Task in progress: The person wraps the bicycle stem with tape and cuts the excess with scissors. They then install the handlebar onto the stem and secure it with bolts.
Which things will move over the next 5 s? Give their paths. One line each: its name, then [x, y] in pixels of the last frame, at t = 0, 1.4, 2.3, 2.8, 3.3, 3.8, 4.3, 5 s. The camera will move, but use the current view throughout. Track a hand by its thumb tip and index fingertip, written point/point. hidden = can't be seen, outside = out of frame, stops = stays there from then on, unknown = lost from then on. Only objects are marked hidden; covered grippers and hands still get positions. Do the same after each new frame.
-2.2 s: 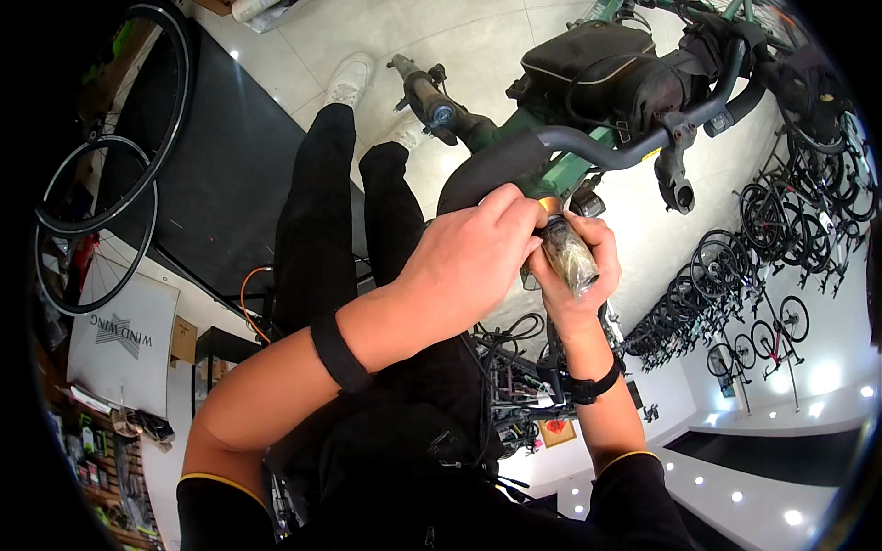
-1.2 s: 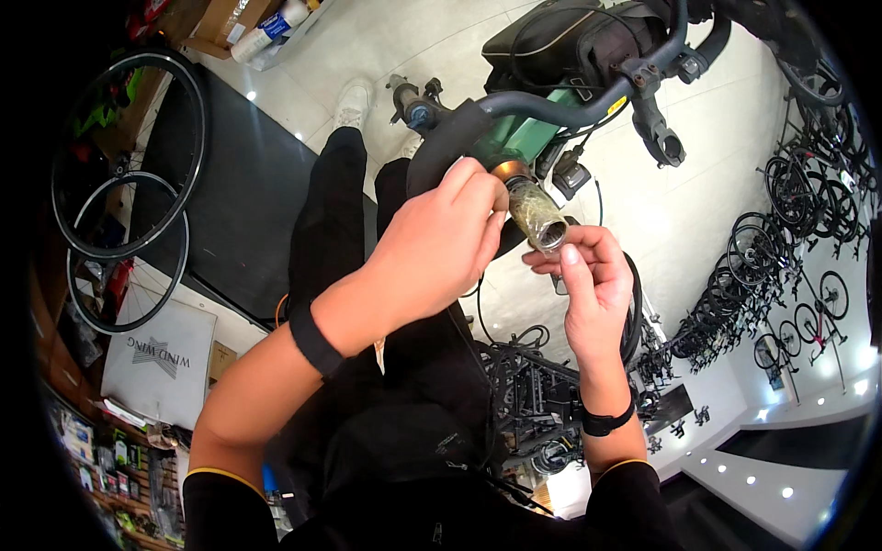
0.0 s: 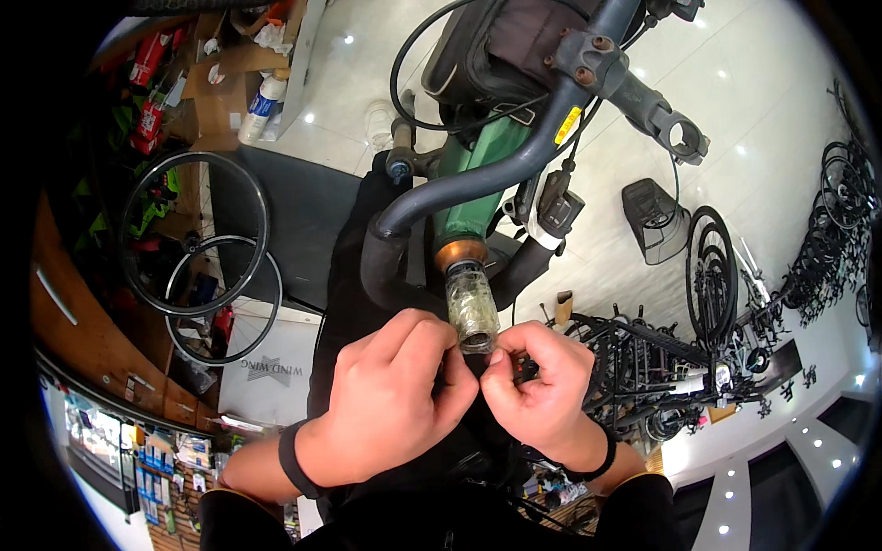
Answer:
black-handled metal scissors: hidden hidden hidden hidden outside [557, 548] [555, 379] [519, 417]
left hand: [447, 353]/[446, 347] [441, 321]/[447, 289] [64, 382]/[68, 365] unknown
right hand: [496, 353]/[504, 352] [538, 321]/[543, 318] [619, 396]/[648, 373] [482, 467]/[510, 454] outside [556, 480]/[572, 469] [532, 359]/[530, 342] [497, 395]/[478, 382]

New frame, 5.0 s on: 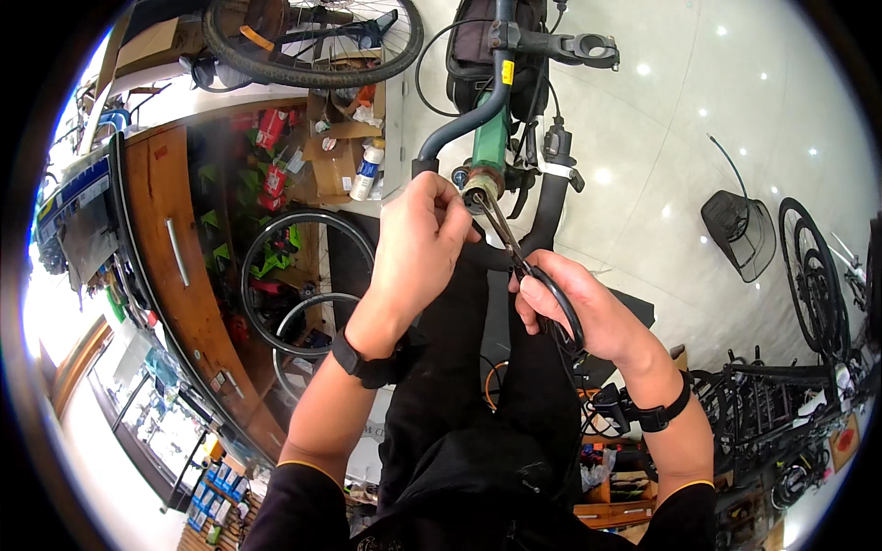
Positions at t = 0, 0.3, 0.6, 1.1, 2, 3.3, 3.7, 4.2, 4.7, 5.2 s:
black-handled metal scissors: [524, 264] [510, 254] [498, 247] [489, 247] [447, 220] [515, 173] [516, 175] [502, 188] [518, 210] [492, 209]
strip of clear tape: [477, 191] [477, 189] [479, 191] [478, 188] [481, 189] [499, 199] [504, 205] [497, 214] [490, 223] [476, 219]
left hand: [459, 200]/[455, 206] [465, 206]/[457, 207] [475, 208]/[462, 207] [479, 208]/[465, 205] [484, 199]/[472, 201] [464, 192]/[491, 207] [495, 225]/[505, 230] [478, 235]/[515, 262] [471, 214]/[486, 165] [480, 204]/[487, 168]
right hand: [519, 280]/[514, 295] [514, 270]/[519, 295] [519, 253]/[525, 297] [527, 246]/[517, 293] [489, 184]/[530, 257] [509, 216]/[541, 185] [511, 213]/[538, 181] [509, 217]/[512, 211] [481, 244]/[526, 217] [468, 227]/[516, 211]

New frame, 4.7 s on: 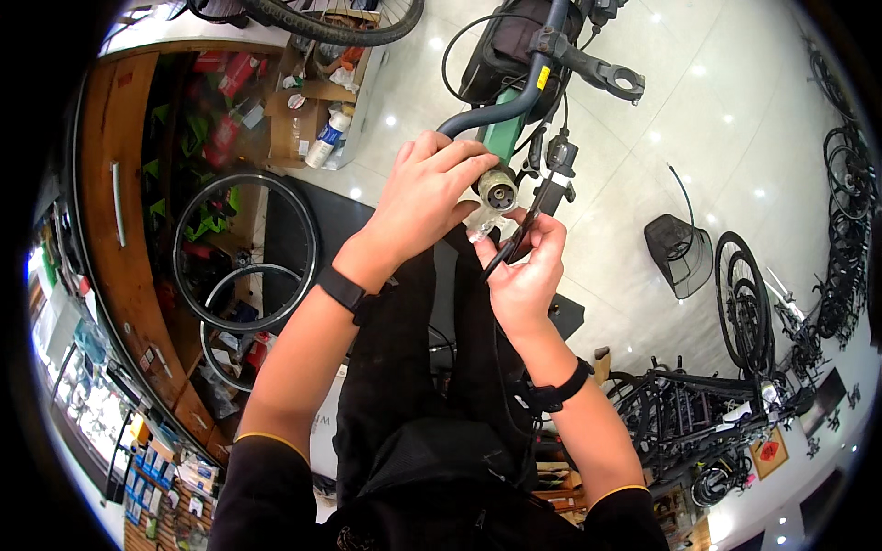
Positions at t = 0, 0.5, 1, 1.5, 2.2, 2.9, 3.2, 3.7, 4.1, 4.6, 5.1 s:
black-handled metal scissors: [532, 215] [506, 209] [567, 224] [541, 205] [522, 220] [462, 131] [576, 178] [538, 199] [530, 216] [527, 203] [546, 197]
strip of clear tape: [487, 219] [476, 213] [484, 214] [491, 207] [492, 210] [457, 182] [474, 183] [457, 248] [516, 287] [517, 272] [525, 215]
left hand: [464, 205]/[495, 161] [473, 196]/[492, 163] [476, 223]/[470, 207] [499, 245]/[503, 229] [465, 206]/[499, 160] [474, 205]/[485, 165] [470, 176]/[479, 172] [447, 247]/[457, 247] [483, 309]/[508, 266] [477, 211]/[490, 169] [492, 207]/[505, 173]
right hand: [472, 238]/[523, 219] [462, 219]/[518, 212] [531, 224]/[546, 230] [508, 214]/[511, 210] [503, 213]/[491, 211] [459, 146]/[477, 123] [524, 184]/[565, 175] [502, 206]/[539, 191] [494, 231]/[511, 221] [503, 224]/[518, 201] [545, 217]/[557, 194]

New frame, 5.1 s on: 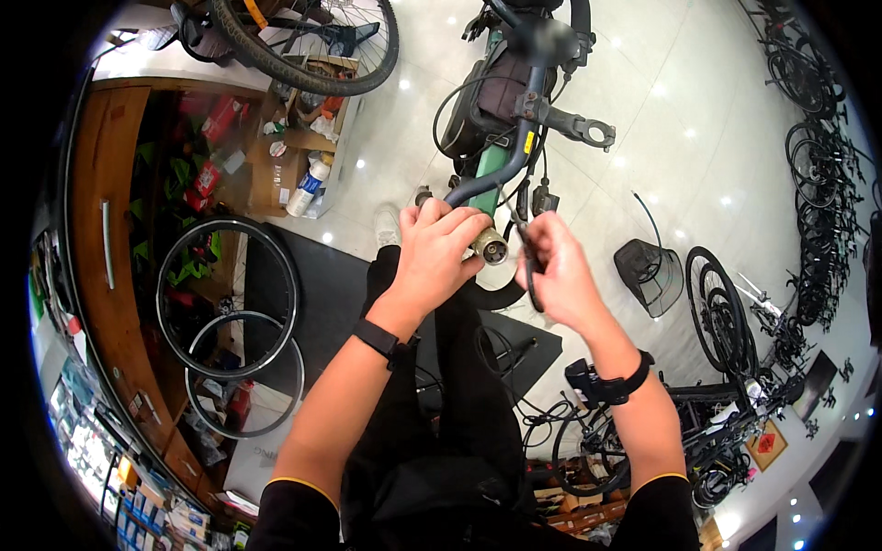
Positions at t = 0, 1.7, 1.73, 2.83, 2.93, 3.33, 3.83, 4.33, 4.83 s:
black-handled metal scissors: [524, 244] [505, 241] [503, 241] [520, 247] [518, 244] [522, 231] [514, 155] [488, 335] [619, 282]
strip of clear tape: [506, 262] [437, 281] [458, 283] [439, 366] [447, 347] [382, 281] [514, 226] [461, 329] [552, 263]
left hand: [474, 256]/[486, 225] [458, 313]/[464, 308] [471, 325]/[477, 316] [424, 341]/[434, 298] [425, 291]/[447, 255] [472, 259]/[465, 211] [468, 251]/[471, 212] [459, 253]/[480, 211] [459, 254]/[479, 221]
right hand: [523, 262]/[534, 241] [470, 261]/[508, 239] [471, 260]/[509, 238] [494, 265]/[497, 258] [496, 263]/[498, 255] [503, 258]/[504, 244] [491, 180]/[503, 149] [462, 348]/[482, 332] [604, 285]/[622, 282]

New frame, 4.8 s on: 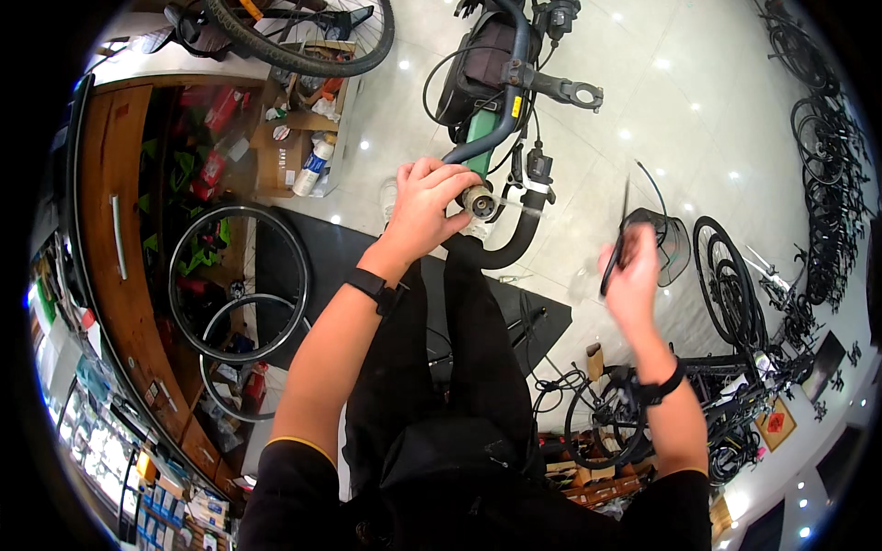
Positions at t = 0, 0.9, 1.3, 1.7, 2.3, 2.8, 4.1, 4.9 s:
black-handled metal scissors: [619, 241] [441, 296] [581, 267] [507, 223] [517, 221] [549, 144] [499, 196] [513, 200]
strip of clear tape: [551, 223] [438, 258] [499, 270] [479, 255] [469, 258] [512, 237] [450, 241] [499, 276]
left hand: [460, 217]/[478, 184] [448, 196]/[458, 194] [444, 214]/[447, 215] [470, 272]/[480, 257] [456, 205]/[465, 160] [456, 213]/[479, 168] [439, 202]/[442, 204] [464, 278]/[481, 252]
right hand: [604, 244]/[621, 241] [434, 315]/[463, 281] [559, 266]/[581, 256] [481, 234]/[503, 215] [489, 230]/[511, 209] [536, 157]/[554, 133] [467, 216]/[493, 173] [471, 223]/[511, 183]

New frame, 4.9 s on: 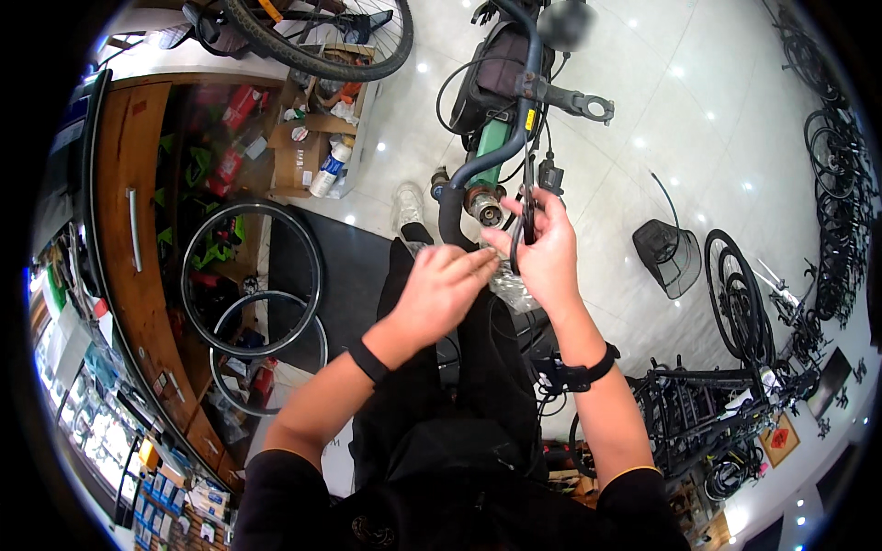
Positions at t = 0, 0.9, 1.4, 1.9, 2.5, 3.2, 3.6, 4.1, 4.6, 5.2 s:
black-handled metal scissors: [526, 212] [559, 188] [466, 152] [492, 182] [529, 197] [543, 197] [513, 218] [563, 201] [450, 186] [475, 342]
strip of clear tape: [510, 285] [510, 277] [477, 268] [471, 277] [482, 233] [513, 261] [473, 265] [511, 258] [499, 266] [485, 274]
left hand: [476, 286]/[494, 262] [486, 221]/[495, 195] [460, 201]/[472, 167] [471, 206]/[479, 200] [450, 229]/[450, 238] [493, 306]/[510, 278] [430, 248]/[428, 218] [469, 219]/[488, 190] [483, 208]/[488, 188] [483, 222]/[496, 192]
right hand: [486, 233]/[525, 195] [544, 199]/[560, 181] [473, 193]/[489, 158] [466, 218]/[504, 175] [484, 222]/[520, 180] [503, 226]/[528, 196] [483, 230]/[498, 214] [539, 216]/[551, 197] [453, 204]/[451, 176] [477, 354]/[482, 322]

